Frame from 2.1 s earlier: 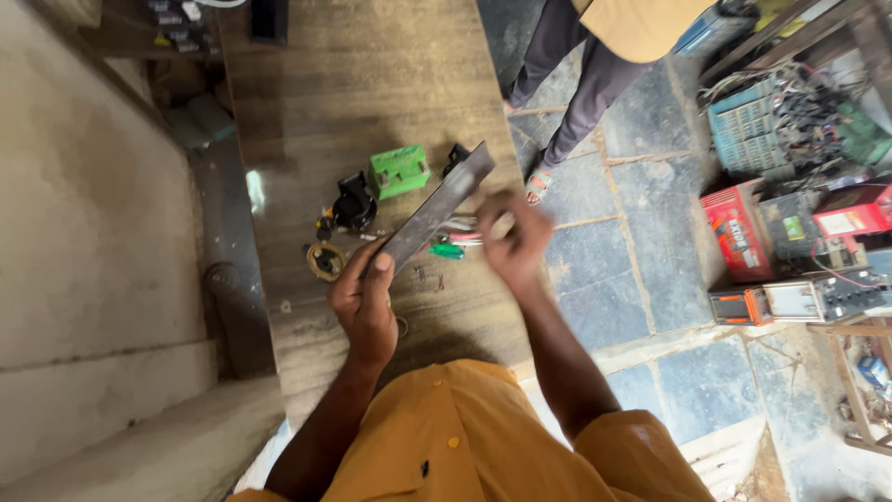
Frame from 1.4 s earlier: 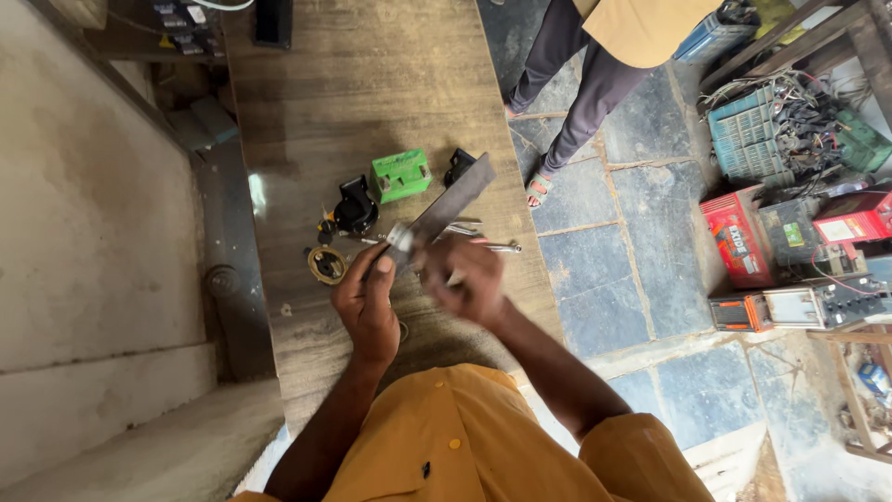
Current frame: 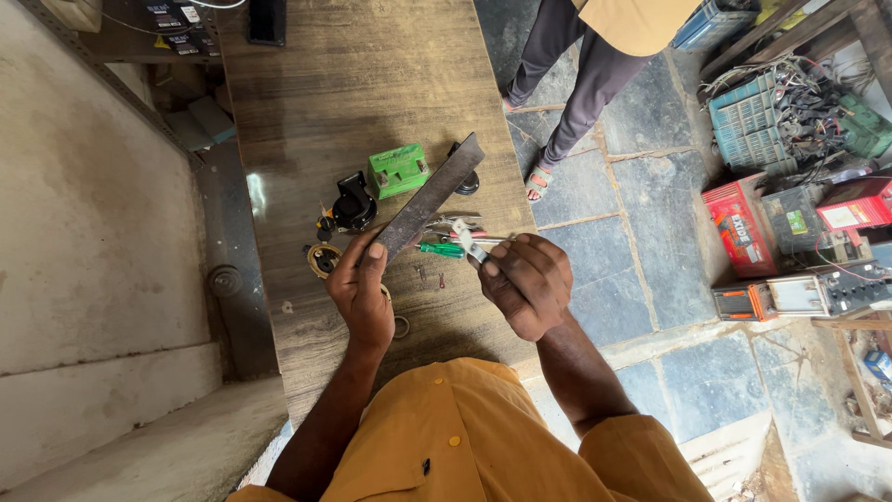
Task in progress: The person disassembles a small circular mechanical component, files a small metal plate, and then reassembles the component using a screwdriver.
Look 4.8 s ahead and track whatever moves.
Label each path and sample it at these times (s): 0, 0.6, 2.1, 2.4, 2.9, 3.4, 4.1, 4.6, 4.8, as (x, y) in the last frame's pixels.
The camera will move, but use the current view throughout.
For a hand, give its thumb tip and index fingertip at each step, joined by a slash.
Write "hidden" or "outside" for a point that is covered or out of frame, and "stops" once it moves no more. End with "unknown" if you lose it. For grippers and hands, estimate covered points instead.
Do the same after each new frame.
flat metal file: (425, 202) (426, 208) (428, 210) (429, 202) (425, 206) (432, 201) (431, 254) (432, 250) (428, 257)
small silver metal plate: (466, 237) (429, 218) (451, 172) (433, 197) (430, 192) (450, 191) (521, 225) (511, 214) (475, 238)
left hand: (374, 248)/(387, 229) (374, 249)/(385, 230) (377, 252)/(386, 234) (378, 247)/(388, 230) (375, 245)/(386, 228) (392, 234)/(403, 221) (415, 272)/(414, 268) (416, 272)/(404, 265) (411, 269)/(403, 264)
right hand: (474, 258)/(492, 270) (445, 236)/(444, 246) (465, 204)/(457, 222) (453, 217)/(448, 230) (454, 213)/(451, 223) (469, 212)/(469, 200) (528, 246)/(547, 253) (523, 240)/(532, 239) (475, 246)/(473, 245)

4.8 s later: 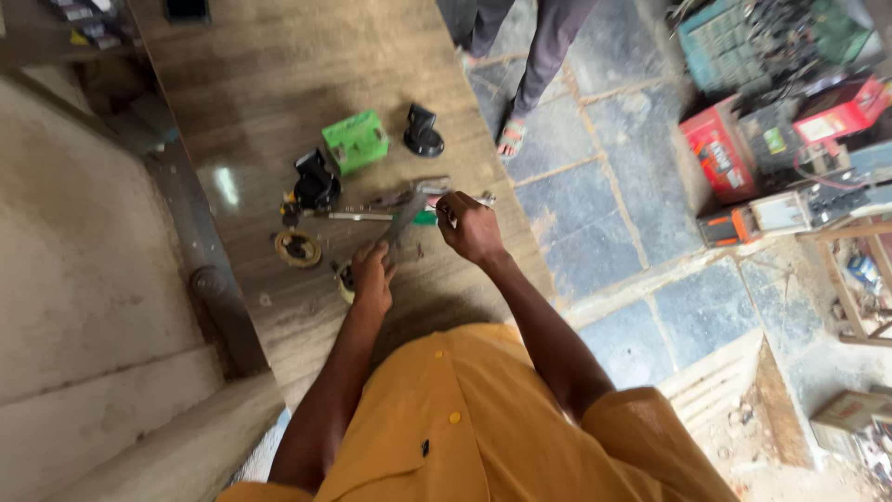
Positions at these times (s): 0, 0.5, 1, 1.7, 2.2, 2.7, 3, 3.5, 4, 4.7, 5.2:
flat metal file: (401, 223) (378, 217) (379, 213) (401, 192) (383, 161) (335, 133) (321, 140) (328, 140) (374, 217) (390, 209) (384, 212)
small silver metal plate: (436, 195) (402, 233) (394, 231) stops
small brown metal contact strip: hidden hidden hidden (422, 210) (406, 207) (404, 182) (424, 156) hidden hidden hidden hidden
left hand: (385, 238)/(378, 235) (330, 222)/(320, 213) (373, 240)/(370, 213) (395, 212)/(400, 214) (385, 196)/(391, 191) (364, 188)/(370, 179) (362, 195)/(365, 186) (359, 192)/(365, 186) (381, 230)/(382, 238) (406, 245)/(398, 225) (390, 237)/(381, 227)
right hand: (444, 204)/(442, 203) (409, 250)/(411, 242) (411, 247)/(409, 236) (427, 211)/(426, 218) (409, 207)/(413, 220) (411, 174)/(416, 183) (416, 177)/(417, 179) (424, 156)/(427, 165) (410, 231)/(411, 236) (426, 270)/(418, 258) (423, 269)/(416, 262)

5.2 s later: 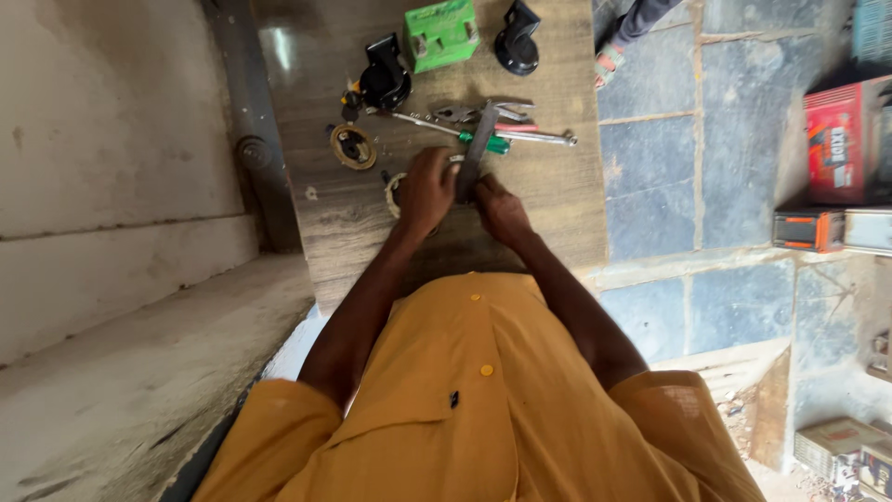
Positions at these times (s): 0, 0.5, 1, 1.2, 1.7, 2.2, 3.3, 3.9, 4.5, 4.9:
round brass horn housing with black coil: (399, 194) (403, 194) (440, 176) (466, 152) (451, 144) (438, 146) (434, 155) (432, 169) (433, 154) (435, 157)
small brown metal contact strip: hidden hidden hidden hidden hidden hidden hidden (450, 134) (465, 140) (475, 144)
left hand: (455, 166)/(449, 153) (401, 197)/(378, 180) (428, 180)/(436, 160) (427, 129)/(461, 118) (395, 100)/(456, 85) (388, 105)/(449, 86) (394, 116)/(448, 100) (392, 125)/(453, 101) (388, 116)/(439, 95) (390, 119)/(444, 97)
right hand: (477, 206)/(472, 197) (485, 212)/(473, 197) (483, 209)/(477, 190) (482, 210)/(475, 186) (482, 214)/(469, 204) (484, 200)/(493, 180) (523, 145)/(521, 142) (462, 150)/(472, 145) (445, 163)/(447, 137) (454, 149)/(458, 140)

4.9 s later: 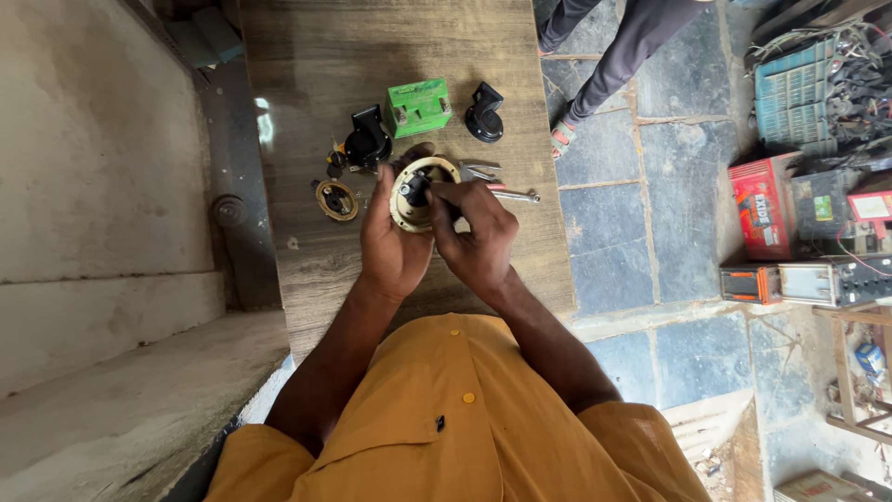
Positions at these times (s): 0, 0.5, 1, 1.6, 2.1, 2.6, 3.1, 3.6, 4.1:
round brass horn housing with black coil: (424, 192) (418, 206) (422, 213) (425, 215) (421, 212) (419, 211) (401, 193) (372, 185) (390, 190)
small brown metal contact strip: (453, 191) (465, 195) (494, 199) (427, 200) (423, 196) (419, 195) (402, 179) (371, 170) (391, 177)
left hand: (377, 171)/(425, 154) (358, 176)/(417, 163) (360, 176)/(428, 177) (367, 184)/(422, 178) (355, 183)/(401, 177) (347, 184)/(389, 150) (332, 168)/(393, 158) (303, 159)/(372, 154) (331, 168)/(385, 163)
right hand: (434, 198)/(437, 189) (479, 211)/(481, 193) (515, 206)/(493, 200) (437, 217)/(433, 205) (446, 226)/(422, 200) (432, 226)/(418, 198) (483, 176)/(473, 162) (460, 239)/(462, 216) (462, 222)/(466, 218)

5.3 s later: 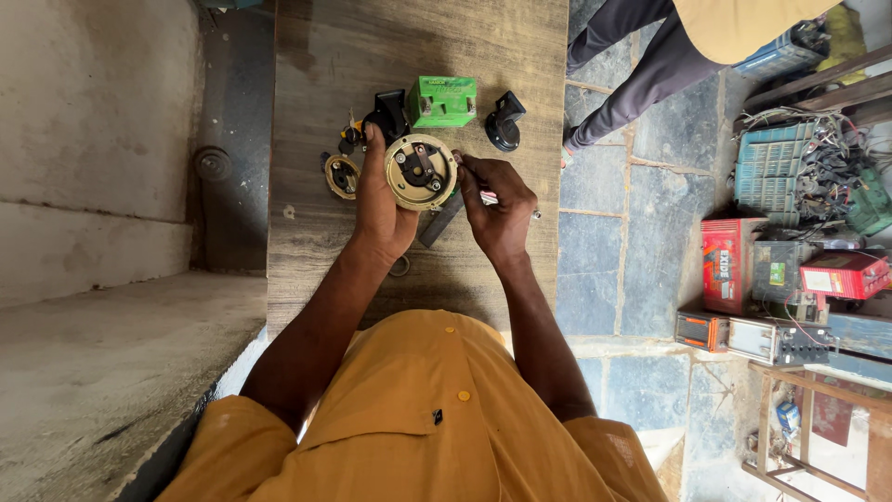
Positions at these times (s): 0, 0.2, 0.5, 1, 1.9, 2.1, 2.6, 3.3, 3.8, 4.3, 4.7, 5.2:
round brass horn housing with black coil: (420, 172) (425, 174) (434, 176) (437, 173) (437, 174) (437, 174) (439, 177) (437, 181) (441, 186) (426, 187) (403, 173) (401, 171)
small brown metal contact strip: (422, 158) (426, 160) hidden hidden hidden hidden hidden hidden hidden hidden hidden (403, 161)
tiny dark red insulator piece: (457, 156) (465, 160) (445, 158) (438, 155) hidden hidden hidden hidden hidden hidden hidden hidden
left hand: (365, 131)/(418, 134) (370, 138)/(424, 140) (379, 147)/(435, 145) (383, 150)/(430, 144) (405, 135)/(443, 153) (431, 157)/(445, 150) (442, 175)/(438, 142) (441, 171)/(429, 135) (443, 177)/(433, 147) (424, 170)/(416, 150) (395, 152)/(387, 142) (380, 140)/(385, 144)
right hand: (462, 172)/(465, 158) (472, 170)/(475, 160) (450, 172)/(457, 161) (436, 170)/(447, 157) (454, 164)/(458, 155) (459, 165)/(462, 155) (457, 166)/(465, 157) (455, 172)/(461, 158) (461, 174)/(466, 169) (448, 169)/(446, 165) (437, 212)/(436, 204) (444, 220)/(444, 207)

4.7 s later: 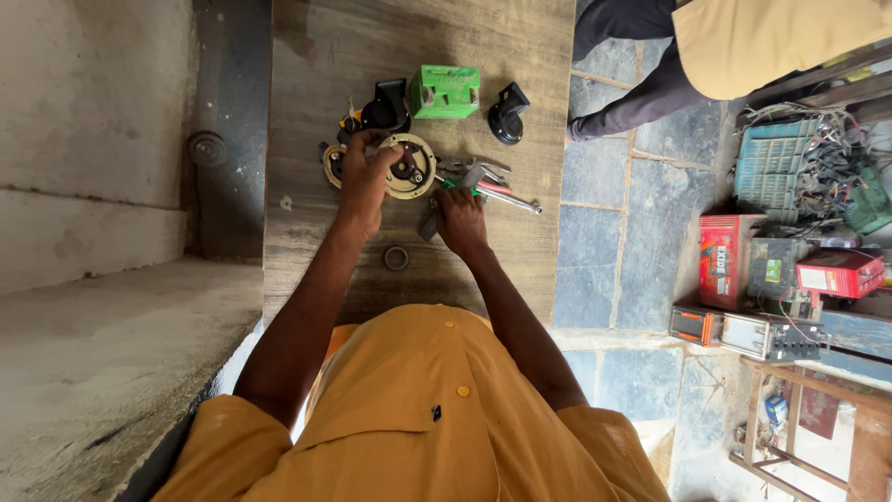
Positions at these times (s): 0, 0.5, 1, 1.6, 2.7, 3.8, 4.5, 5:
round brass horn housing with black coil: (404, 166) (402, 164) (403, 164) (409, 162) (424, 168) stops
small silver metal plate: hidden (437, 200) (447, 187) (468, 161) (426, 154) (427, 157) (435, 160) (429, 155)
left hand: (397, 145)/(389, 133) (382, 132)/(387, 135) (378, 129)/(386, 132) (386, 128)/(391, 131) (429, 159)/(406, 137) (424, 153)/(403, 128) stops
right hand: (437, 205)/(437, 197) (445, 214)/(444, 200) (470, 182)/(473, 183) (467, 180)/(475, 168) (438, 181)/(445, 168) (454, 184)/(452, 167) (441, 180)/(449, 159) (443, 178)/(456, 161)

